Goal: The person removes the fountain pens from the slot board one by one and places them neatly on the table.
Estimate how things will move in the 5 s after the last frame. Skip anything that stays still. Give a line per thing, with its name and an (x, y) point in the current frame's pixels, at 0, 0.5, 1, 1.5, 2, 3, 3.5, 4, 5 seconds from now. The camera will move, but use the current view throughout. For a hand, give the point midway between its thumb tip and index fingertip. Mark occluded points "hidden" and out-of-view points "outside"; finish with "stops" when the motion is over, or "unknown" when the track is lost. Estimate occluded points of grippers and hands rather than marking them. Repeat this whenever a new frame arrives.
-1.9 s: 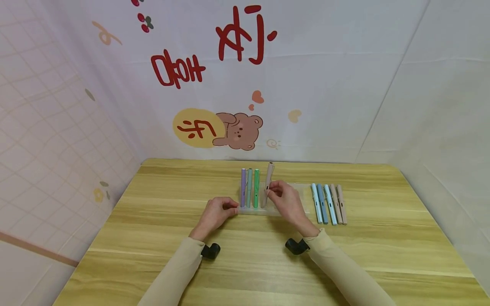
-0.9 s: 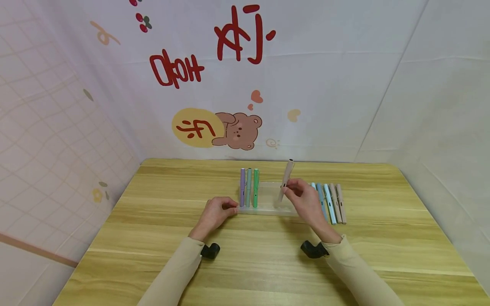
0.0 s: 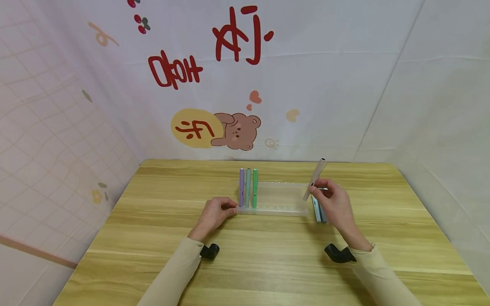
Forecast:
pale pink fountain pen: (314, 179) (329, 177) (340, 179) (349, 186) (351, 190) (352, 197) (349, 202) stops
right hand: (312, 186) (327, 187) (342, 188) (352, 190) (357, 192) (355, 198) (354, 203) (352, 206) (352, 208)

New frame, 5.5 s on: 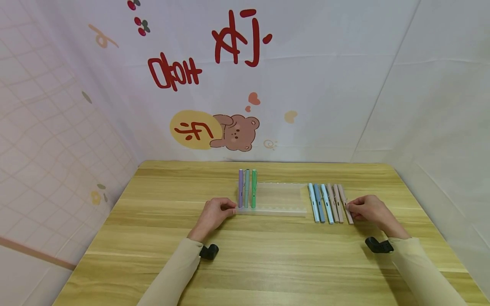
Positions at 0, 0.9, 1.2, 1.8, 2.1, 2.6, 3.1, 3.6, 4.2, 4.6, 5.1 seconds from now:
right hand: (350, 209) (352, 209) (356, 206) (342, 197) (327, 195) (303, 198) (281, 200) (266, 200) (257, 197) stops

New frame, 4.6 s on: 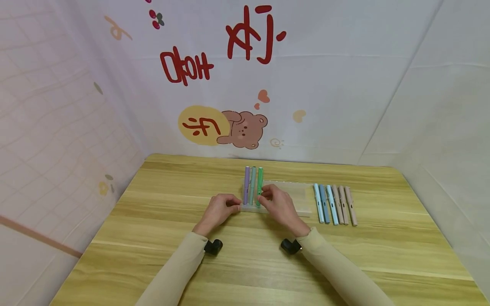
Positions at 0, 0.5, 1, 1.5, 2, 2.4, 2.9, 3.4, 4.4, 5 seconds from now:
bright green fountain pen: (260, 186) (260, 188) (260, 186) (261, 183) (265, 182) (271, 182) (278, 183) (290, 182) (317, 183) (334, 181)
right hand: (259, 195) (260, 197) (259, 194) (260, 190) (264, 189) (269, 190) (277, 190) (288, 190) (316, 190) (333, 188)

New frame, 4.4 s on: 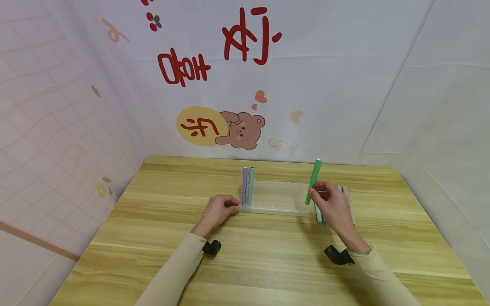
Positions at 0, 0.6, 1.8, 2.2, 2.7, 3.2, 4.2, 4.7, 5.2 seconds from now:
bright green fountain pen: (313, 182) (336, 172) (352, 173) (354, 173) (356, 175) (361, 182) (361, 194) stops
right hand: (312, 189) (330, 187) (351, 190) (354, 191) (360, 192) (365, 196) (363, 205) (362, 207) (361, 208)

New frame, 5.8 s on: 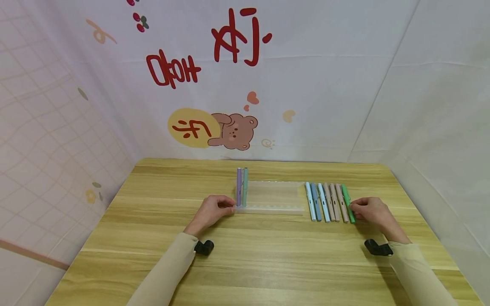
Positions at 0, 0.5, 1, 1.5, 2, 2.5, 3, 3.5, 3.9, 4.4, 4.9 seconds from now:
right hand: (353, 208) (355, 205) (342, 197) (317, 198) (291, 199) (277, 196) (265, 195) (256, 196) (251, 196) (245, 193) (244, 194)

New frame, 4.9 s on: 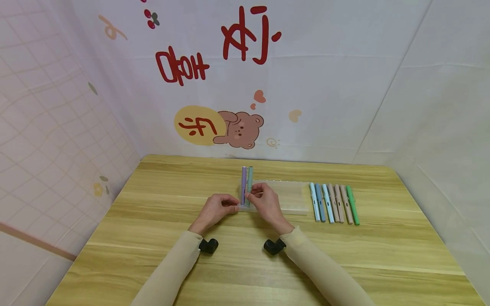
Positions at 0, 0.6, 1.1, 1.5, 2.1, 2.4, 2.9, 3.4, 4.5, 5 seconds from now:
gray-green fountain pen: (250, 185) (250, 186) (252, 185) (253, 182) (261, 179) (267, 178) (279, 178) (293, 179) (330, 177) (348, 178)
right hand: (249, 192) (248, 193) (249, 191) (251, 187) (259, 186) (264, 185) (276, 184) (291, 185) (327, 183) (346, 184)

